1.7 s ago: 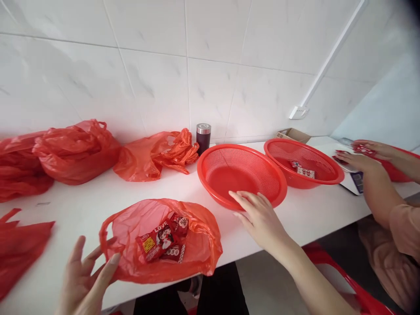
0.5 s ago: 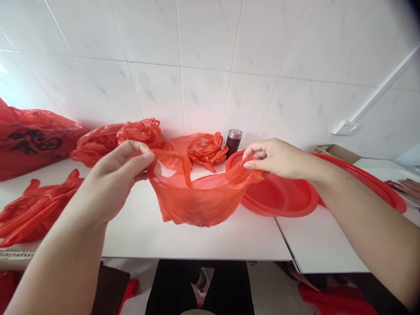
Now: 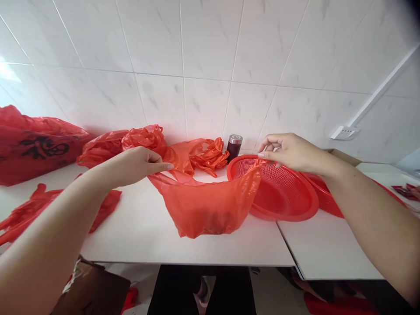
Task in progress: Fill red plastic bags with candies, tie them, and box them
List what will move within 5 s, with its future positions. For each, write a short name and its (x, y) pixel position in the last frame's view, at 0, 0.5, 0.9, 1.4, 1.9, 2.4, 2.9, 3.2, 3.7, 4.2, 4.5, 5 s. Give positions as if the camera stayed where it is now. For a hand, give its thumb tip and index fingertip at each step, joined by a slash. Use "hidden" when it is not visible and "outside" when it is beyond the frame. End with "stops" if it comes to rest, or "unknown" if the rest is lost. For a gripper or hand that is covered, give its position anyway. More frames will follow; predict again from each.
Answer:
red plastic bag: (207, 203) (193, 191) (192, 217) (189, 205) (197, 213) (190, 220) (192, 224) (194, 223) (194, 213) (196, 210) stops
left hand: (172, 166)/(151, 175) (204, 158)/(207, 150) (206, 160)/(207, 170) (202, 181)/(202, 189) (195, 177)/(204, 174) (167, 199)/(169, 208) (179, 196)/(182, 203) (180, 196)/(180, 203) (186, 193)/(183, 197) (181, 192)/(179, 194) (169, 192)/(172, 196) (167, 186)/(164, 183)

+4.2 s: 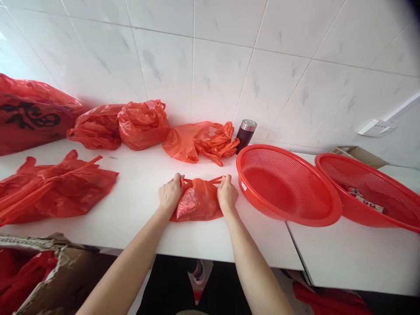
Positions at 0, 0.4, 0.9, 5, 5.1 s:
left hand: (182, 178)/(181, 180) (169, 178)/(173, 182) (167, 171)/(164, 168) (214, 118)/(211, 112) (210, 137)/(205, 131)
right hand: (224, 179)/(224, 180) (234, 178)/(230, 177) (234, 176)/(228, 178) unknown

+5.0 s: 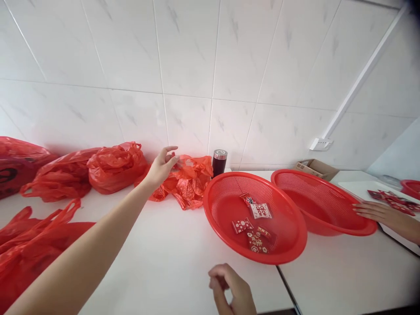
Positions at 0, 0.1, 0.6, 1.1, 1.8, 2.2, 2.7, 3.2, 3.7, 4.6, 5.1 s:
red plastic bag: (189, 188) (189, 188) (173, 209) (177, 212) (193, 260) (176, 263) (161, 279) (183, 267) (193, 277) (154, 286) (177, 286)
left hand: (181, 159)/(180, 153) (180, 176)/(177, 169) (157, 227)/(157, 231) (170, 212)/(171, 202) (191, 270)/(189, 241) (153, 260)/(166, 261) (133, 274)/(144, 263) (122, 259)/(121, 264) (166, 280)/(176, 251) (117, 274)/(121, 258) (152, 270)/(148, 244)

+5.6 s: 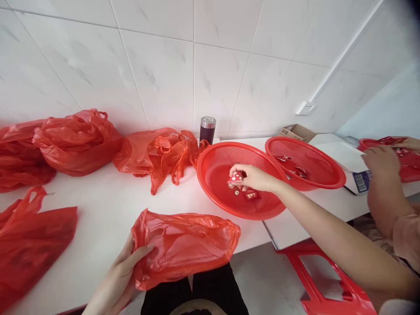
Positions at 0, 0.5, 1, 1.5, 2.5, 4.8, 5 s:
red plastic bag: (184, 247) (177, 244) (175, 242) (172, 240) (168, 238) (117, 271) (122, 257)
red patterned candy packets: (237, 179) (184, 230) (184, 230) (184, 230) (184, 230) hidden hidden
white and red candy packets: (249, 178) (249, 178) (247, 177) (237, 168) (156, 241) hidden hidden
left hand: (160, 244)/(148, 219) (162, 248)/(155, 219) (152, 239)/(151, 224) (133, 255)/(124, 236) (123, 246)/(124, 248) (54, 143)/(90, 166) (104, 162)/(118, 182)
right hand: (231, 185)/(229, 182) (187, 232)/(179, 218) (234, 177)/(233, 162) (234, 168)/(227, 163) (249, 200)/(246, 195) unknown

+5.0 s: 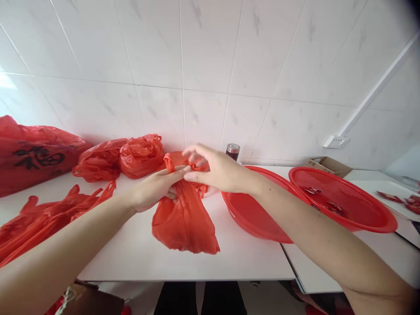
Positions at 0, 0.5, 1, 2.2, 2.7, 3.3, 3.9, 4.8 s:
red plastic bag: (184, 219) (185, 216) (194, 228) (192, 238) (192, 231) (190, 229) (180, 238) (153, 235)
left hand: (184, 163)/(184, 177) (189, 198)/(194, 201) (187, 192)/(194, 193) (187, 209)/(185, 216) (186, 205)/(183, 209) (183, 202)/(180, 205) (158, 201)/(157, 198) (155, 222)/(156, 219)
right hand: (186, 176)/(183, 163) (198, 177)/(190, 171) (199, 189)/(213, 200) (207, 227)/(218, 227) (202, 216)/(208, 217) (203, 215)/(208, 222) (206, 222)/(208, 232) (206, 209)/(210, 205)

